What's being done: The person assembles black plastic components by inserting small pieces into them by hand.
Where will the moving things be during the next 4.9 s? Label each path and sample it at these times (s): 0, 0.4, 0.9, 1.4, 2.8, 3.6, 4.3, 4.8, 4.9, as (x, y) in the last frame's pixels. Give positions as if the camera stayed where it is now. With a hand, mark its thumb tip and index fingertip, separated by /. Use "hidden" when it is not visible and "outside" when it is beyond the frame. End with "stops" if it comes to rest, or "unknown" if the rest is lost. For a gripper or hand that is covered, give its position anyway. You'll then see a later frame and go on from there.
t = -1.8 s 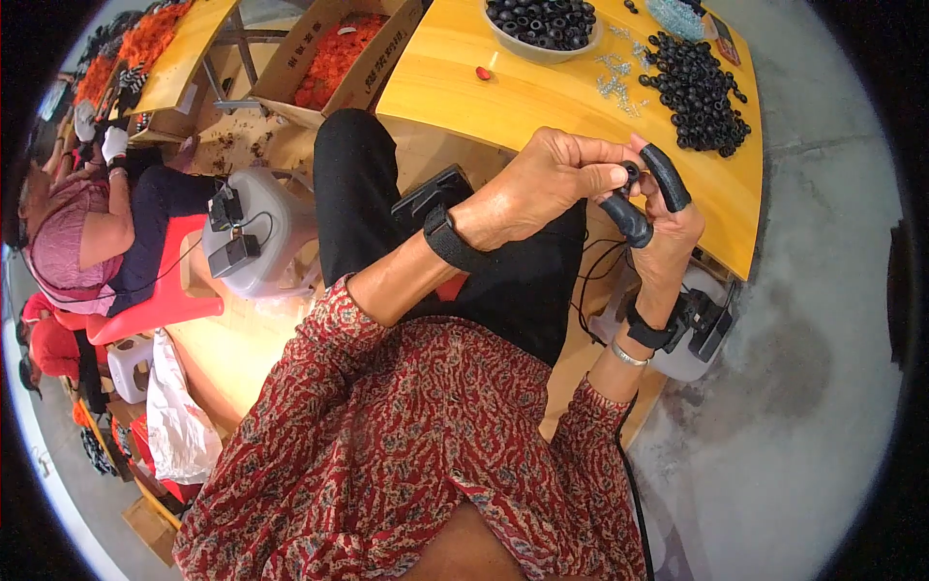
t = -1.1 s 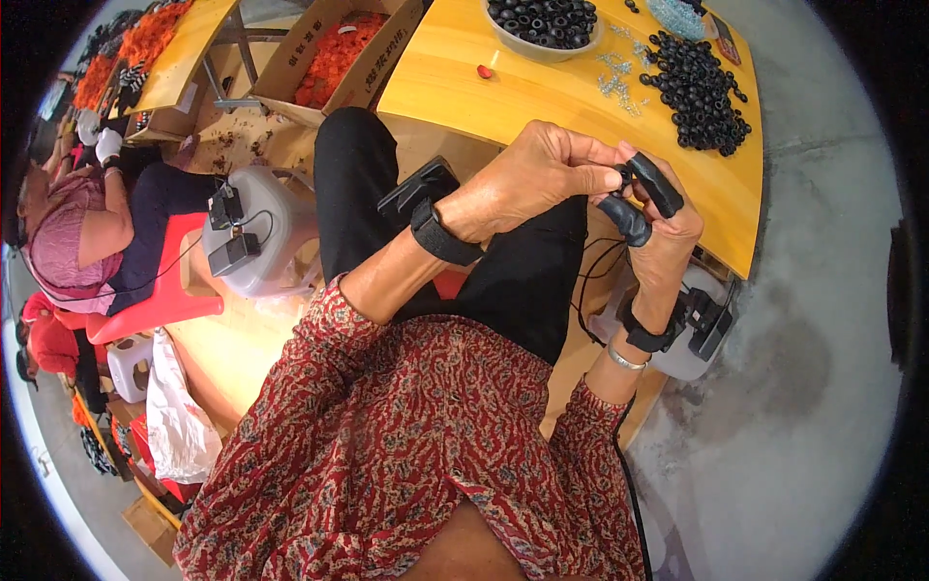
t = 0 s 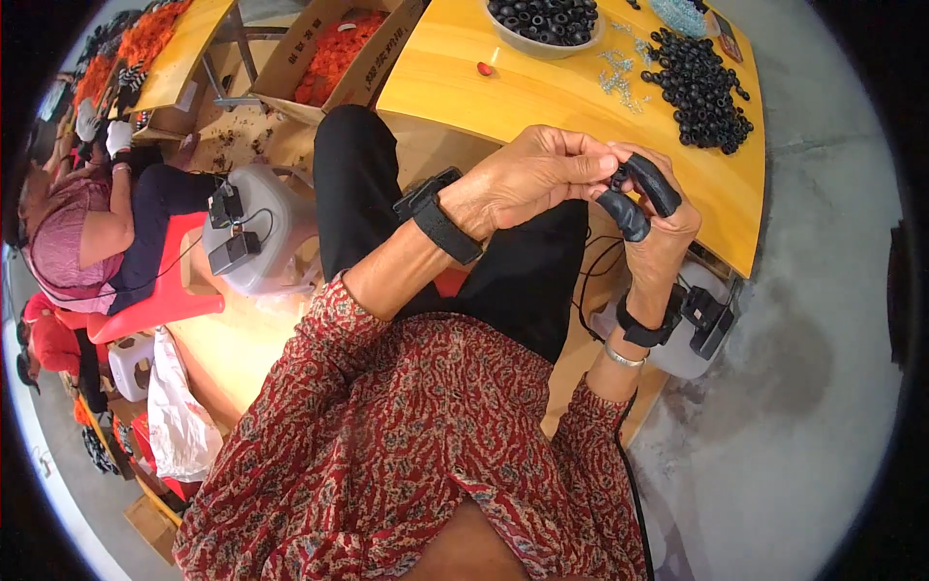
black plastic ring component: (620, 176) (614, 166) (628, 166) (626, 171) (639, 178) (649, 190) (630, 188) (625, 185) (622, 183)
left hand: (610, 159)/(618, 169) (598, 153)/(611, 165) (618, 209)/(639, 140) (616, 204)/(637, 147) (623, 204)/(638, 151) (632, 224)/(658, 147) (615, 197)/(639, 159) (615, 190)/(633, 151) (614, 187)/(630, 146)
right hand: (596, 189)/(617, 153) (589, 179)/(612, 148) (608, 179)/(630, 151) (608, 185)/(629, 156) (613, 187)/(644, 161) (617, 199)/(651, 171) (610, 201)/(638, 170) (604, 202)/(629, 166) (601, 199)/(625, 164)

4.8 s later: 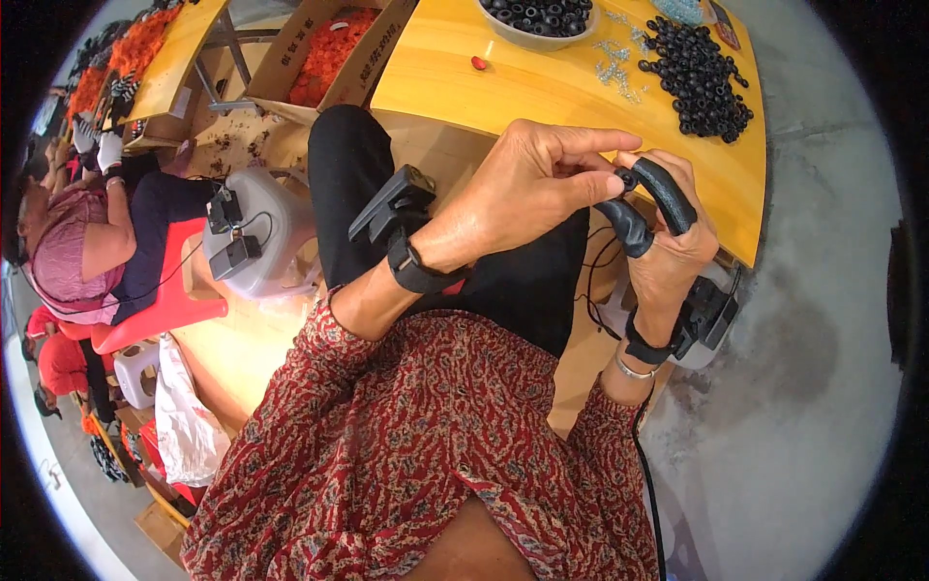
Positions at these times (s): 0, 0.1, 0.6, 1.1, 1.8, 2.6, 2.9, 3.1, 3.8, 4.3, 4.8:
black plastic ring component: (626, 179) (623, 176) (628, 173) (632, 182) (631, 188) (790, 261) hidden hidden hidden hidden hidden
left hand: (615, 185)/(633, 144) (615, 181)/(630, 139) (615, 212)/(639, 144) (617, 224)/(642, 157) (617, 217)/(640, 162) (575, 106)/(588, 90) (568, 98)/(581, 89) (560, 98)/(574, 89) (566, 107)/(582, 100) (573, 109)/(590, 102) (587, 119)/(601, 110)
right hand: (604, 196)/(629, 159) (601, 194)/(626, 157) (603, 191)/(629, 160) (604, 194)/(635, 162) (609, 193)/(634, 163) (784, 259)/(798, 250) (759, 256)/(771, 246) (776, 232)/(787, 228) (724, 148)/(728, 139) (701, 162)/(711, 155) (598, 135)/(612, 105)

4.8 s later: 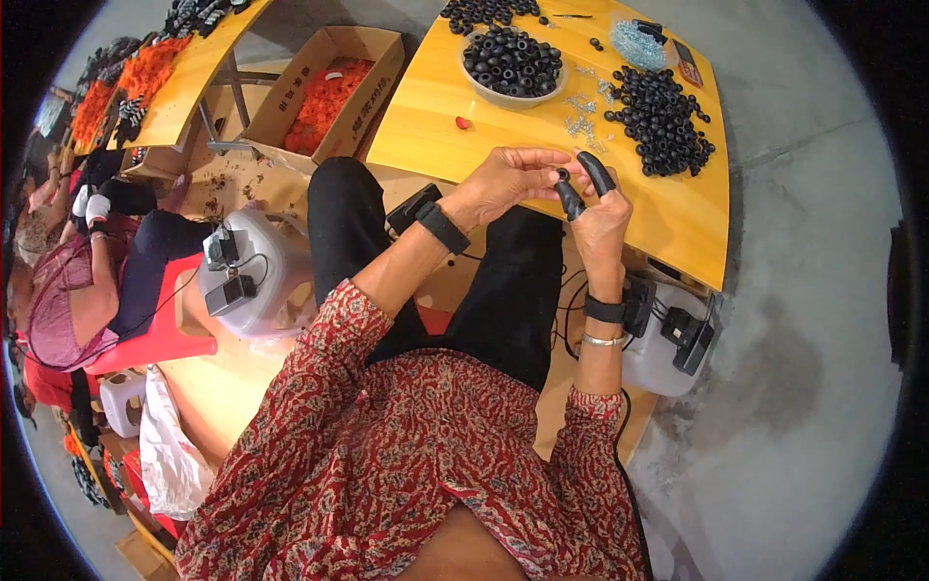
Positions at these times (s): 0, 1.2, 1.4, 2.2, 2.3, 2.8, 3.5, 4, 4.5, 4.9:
black plastic ring component: (562, 174) (556, 167) (554, 164) (560, 170) (562, 172) (567, 186) (578, 196) (569, 161) stops
left hand: (556, 170)/(569, 161) (545, 167)/(560, 154) (543, 163)/(559, 153) (548, 169)/(564, 160) (549, 172)/(565, 160) (554, 185)/(568, 174) (564, 190)/(579, 189) (558, 154)/(573, 156) stops
right hand: (567, 184)/(578, 156) (621, 158)/(626, 159) (626, 169)/(629, 172) (573, 193)/(577, 184) (574, 194)/(578, 185) (579, 201)/(584, 195) (583, 206)/(592, 195) (693, 197)/(699, 194) (697, 177)/(707, 181) (703, 188)/(707, 188)

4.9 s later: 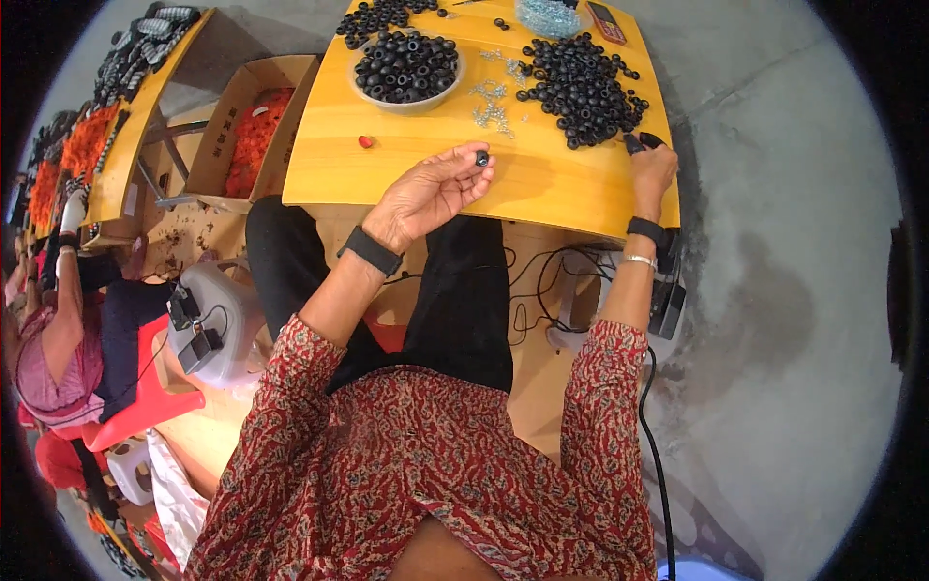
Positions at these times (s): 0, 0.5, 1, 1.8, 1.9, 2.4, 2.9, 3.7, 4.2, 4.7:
black plastic ring component: (482, 158) (491, 163) (486, 167) (489, 167) (490, 167) (493, 169) (494, 173) (495, 177) stops
small black insert piece: hidden (565, 166) (510, 174) (507, 178) (506, 178) (503, 179) (505, 181) (506, 184) (502, 185) (496, 187)
left hand: (468, 153)/(486, 149) (473, 162)/(492, 151) (470, 171)/(486, 156) (473, 170)/(489, 157) (474, 170)/(490, 157) (477, 172)/(493, 158) (481, 175)/(494, 161) (482, 179)/(497, 168) stops
right hand: (640, 145)/(644, 144) (567, 172)/(575, 147) (515, 185)/(519, 168) (511, 191)/(519, 178) (510, 190)/(517, 178) (508, 191)/(516, 178) (511, 194)/(517, 181) (512, 197)/(518, 185) (507, 197)/(516, 187) (503, 197)/(511, 189)

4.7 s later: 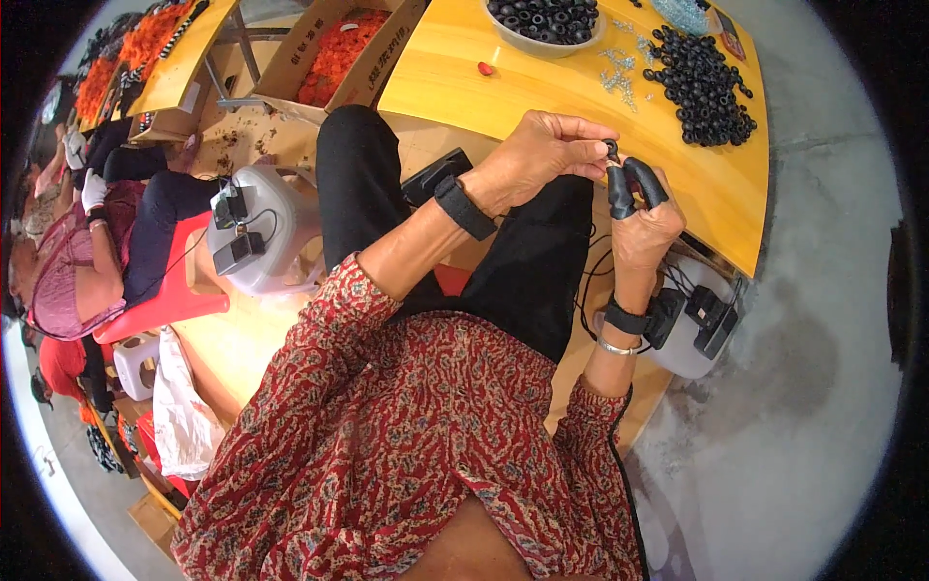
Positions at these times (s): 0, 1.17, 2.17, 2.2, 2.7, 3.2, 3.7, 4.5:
black plastic ring component: (610, 148) (612, 154) (610, 158) (610, 158) (620, 167) stops
left hand: (601, 145)/(613, 139) (609, 153)/(620, 148) (604, 156)/(615, 145) (605, 158)/(616, 146) (618, 167)/(624, 163) (618, 172)/(626, 166) (616, 175)/(621, 170) (617, 159)/(628, 164)
right hand: (618, 170)/(629, 164) (613, 178)/(626, 171) (609, 176)/(622, 172) (610, 177)/(622, 173) (612, 181)/(639, 152) stops

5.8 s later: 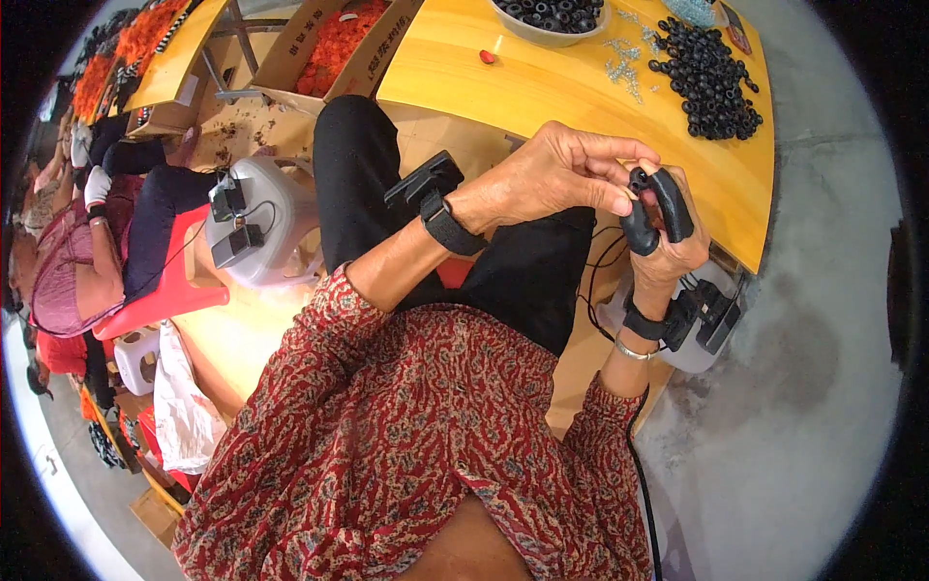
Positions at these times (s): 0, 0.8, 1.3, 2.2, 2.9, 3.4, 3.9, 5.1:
black plastic ring component: (639, 179) (642, 202) (631, 197) (627, 185) (629, 193) (632, 195) (640, 203) (643, 204)
left hand: (629, 208)/(652, 160) (628, 229)/(656, 178) (623, 183)/(642, 175) (618, 178)/(630, 172) (623, 189)/(630, 182) (617, 175)/(625, 187) (625, 181)/(633, 193) (623, 260)/(662, 176)
right hand: (624, 188)/(646, 166) (627, 210)/(652, 186) (612, 201)/(640, 174) (610, 200)/(640, 173) (610, 199)/(638, 165) (608, 202)/(633, 171) (608, 208)/(640, 182) (605, 207)/(640, 185)

